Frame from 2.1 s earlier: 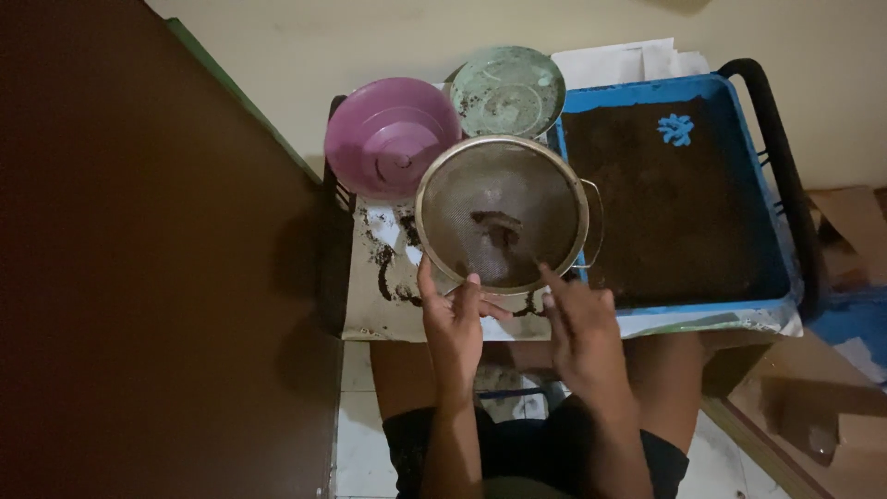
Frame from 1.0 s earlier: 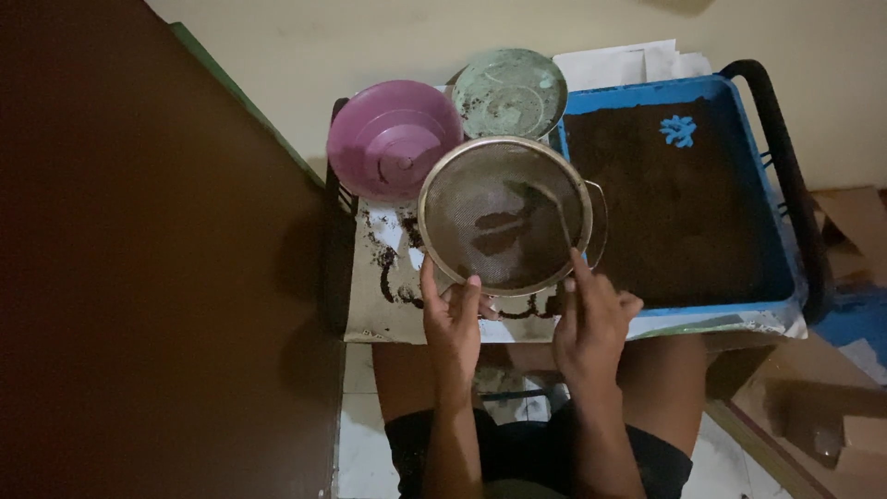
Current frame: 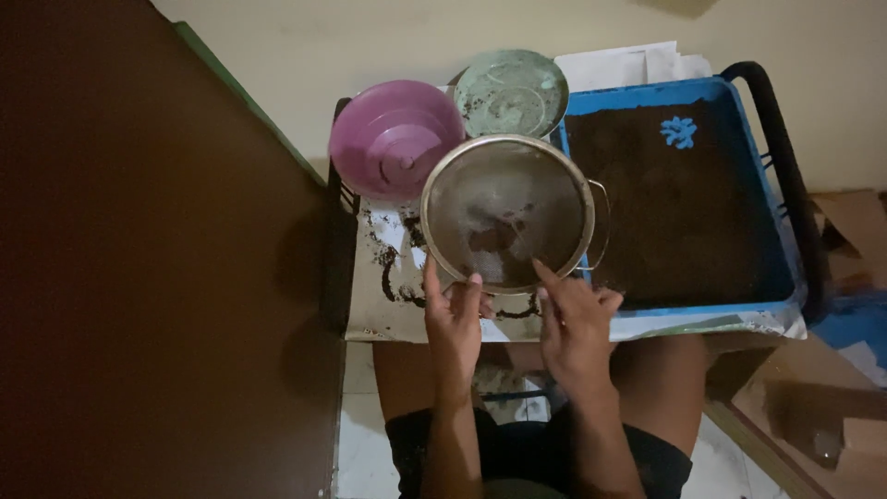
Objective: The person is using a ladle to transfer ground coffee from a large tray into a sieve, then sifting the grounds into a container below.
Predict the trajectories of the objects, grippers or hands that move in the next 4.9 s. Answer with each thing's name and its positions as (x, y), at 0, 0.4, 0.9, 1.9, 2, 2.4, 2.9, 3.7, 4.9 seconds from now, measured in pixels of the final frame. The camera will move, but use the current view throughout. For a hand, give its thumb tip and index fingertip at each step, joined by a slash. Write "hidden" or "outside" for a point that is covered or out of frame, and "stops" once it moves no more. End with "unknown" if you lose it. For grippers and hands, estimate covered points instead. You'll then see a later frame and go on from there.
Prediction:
round metal mesh sieve: (507, 215) (510, 214) (507, 216) (505, 237) (507, 233) (507, 215) (506, 212) (509, 209) (508, 203)
small metal ladle: (510, 238) (496, 254) (522, 237) (541, 240) (553, 218) (555, 226) (552, 217) (537, 209) (534, 195)
left hand: (472, 280)/(428, 256) (468, 279)/(428, 254) (469, 282)/(430, 259) (499, 320)/(441, 281) (495, 311)/(434, 275) (466, 267)/(427, 249) (448, 247)/(431, 223) (454, 234)/(433, 210) (451, 242)/(444, 227)
right hand: (546, 293)/(538, 263) (544, 295)/(533, 272) (572, 291)/(559, 269) (601, 233)/(594, 240) (603, 222)/(593, 225) (609, 261)/(594, 254) (604, 296)/(585, 269) (602, 246)/(584, 228) (595, 261)/(577, 247)

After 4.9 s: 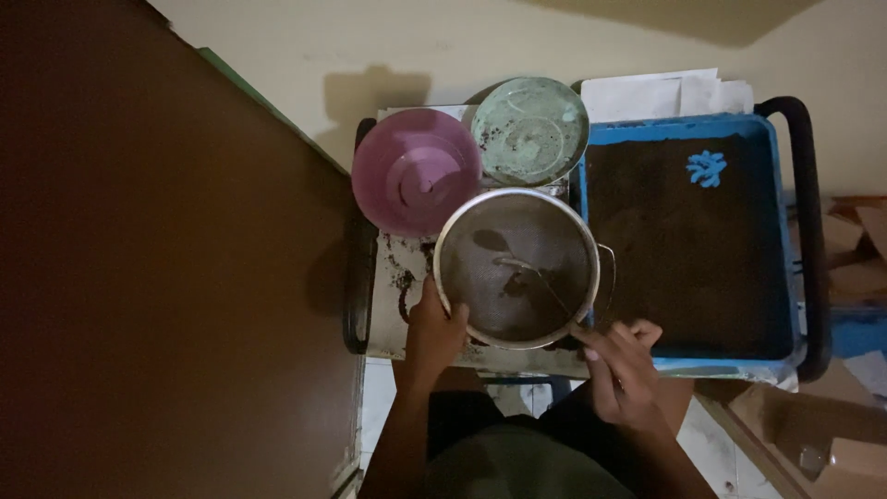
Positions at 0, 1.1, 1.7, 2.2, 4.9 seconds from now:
small metal ladle: (539, 277) (508, 302) (523, 295) (521, 306) (783, 270)
left hand: (461, 305)/(456, 284) (458, 307)/(456, 285) (459, 306)/(453, 281) (458, 307)/(455, 282) (591, 253)/(604, 228)
right hand: (590, 351)/(574, 335) (557, 352)/(539, 338) (570, 346)/(552, 332) (568, 348)/(549, 337) (680, 167)/(710, 183)

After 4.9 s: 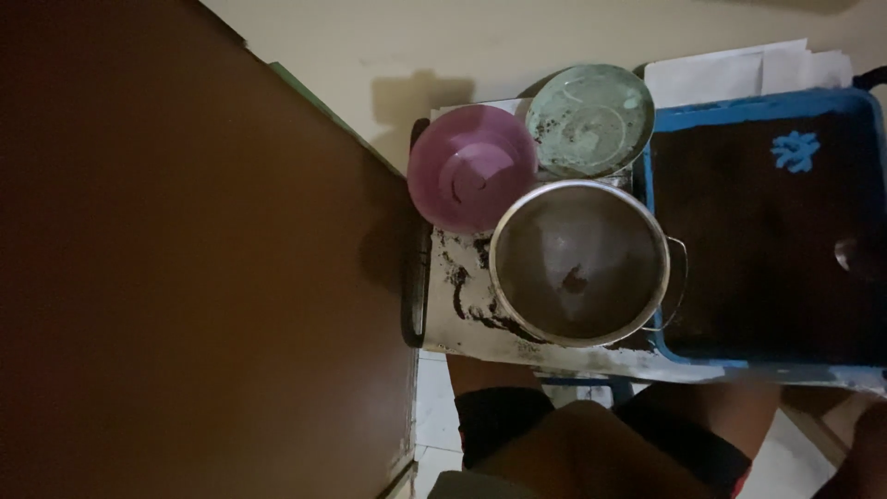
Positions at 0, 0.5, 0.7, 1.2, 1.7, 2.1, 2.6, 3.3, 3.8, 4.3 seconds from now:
small metal ladle: (866, 273) (867, 267) (867, 261) (848, 264) (850, 219) (833, 228) (836, 211) (814, 197) (787, 232) (809, 218)

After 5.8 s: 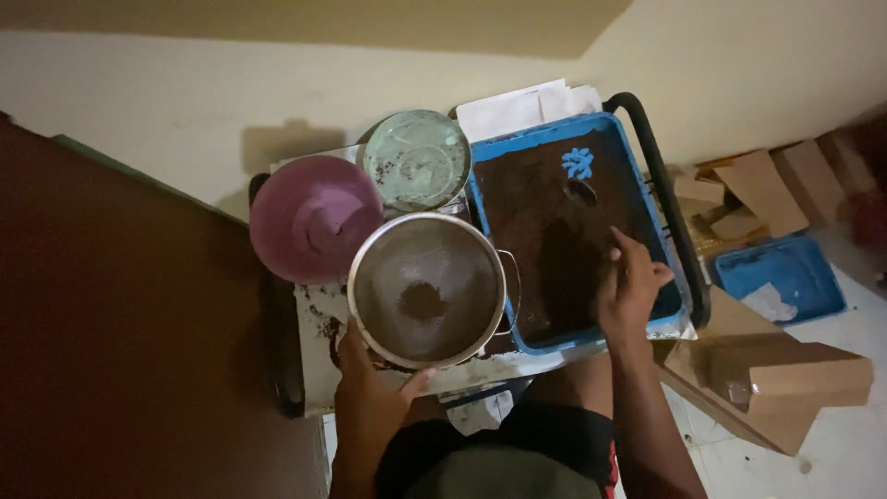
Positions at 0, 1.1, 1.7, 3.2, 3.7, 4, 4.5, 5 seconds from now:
small metal ladle: (595, 207) (552, 223) (580, 221) (589, 216) (567, 216) (597, 195) (585, 219) (569, 227)
right hand: (614, 255)/(611, 231) (602, 298)/(594, 271) (605, 264)/(600, 243) (614, 257)/(610, 236) (618, 308)/(610, 279) (640, 281)/(636, 249) (608, 259)/(607, 240) (610, 289)/(603, 263)

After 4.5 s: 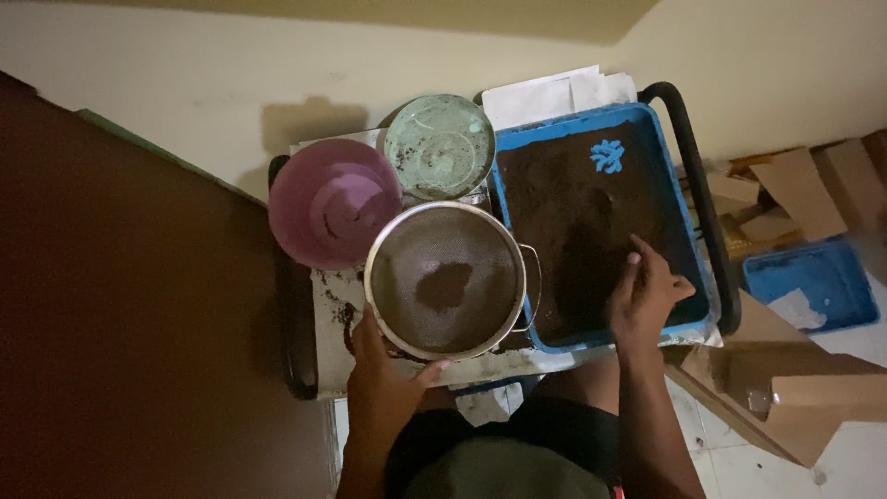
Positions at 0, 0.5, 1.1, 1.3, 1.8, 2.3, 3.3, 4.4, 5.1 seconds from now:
small metal ladle: (613, 215) (597, 223) (622, 209) (624, 207) (622, 206) (606, 197) (590, 219) (614, 229) (629, 238)
right hand: (636, 258)/(635, 238) (638, 291)/(632, 263) (645, 261)/(646, 237) (639, 258)/(640, 234) (645, 265)/(643, 239) (645, 284)/(640, 254) (642, 300)/(634, 273) (647, 279)/(641, 256) (657, 292)/(651, 265)

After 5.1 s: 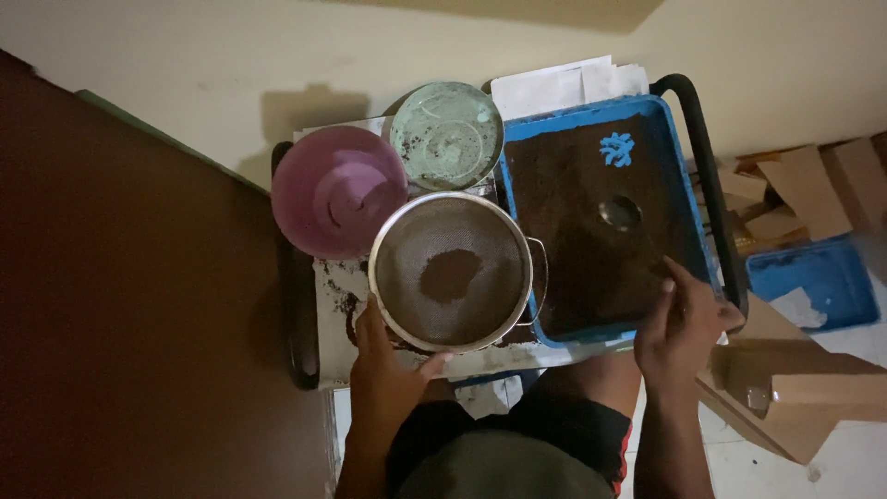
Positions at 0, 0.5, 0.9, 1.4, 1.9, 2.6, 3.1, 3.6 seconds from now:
small metal ladle: (640, 233) (623, 234) (569, 232) (639, 234) (627, 226) (642, 232) (619, 238) (599, 221)
right hand: (669, 288)/(662, 261) (649, 281)/(646, 258) (623, 312)/(614, 289) (663, 284)/(663, 262) (658, 286)/(656, 259) (670, 287)/(665, 263) (654, 285)/(648, 263) (649, 321)/(639, 292)

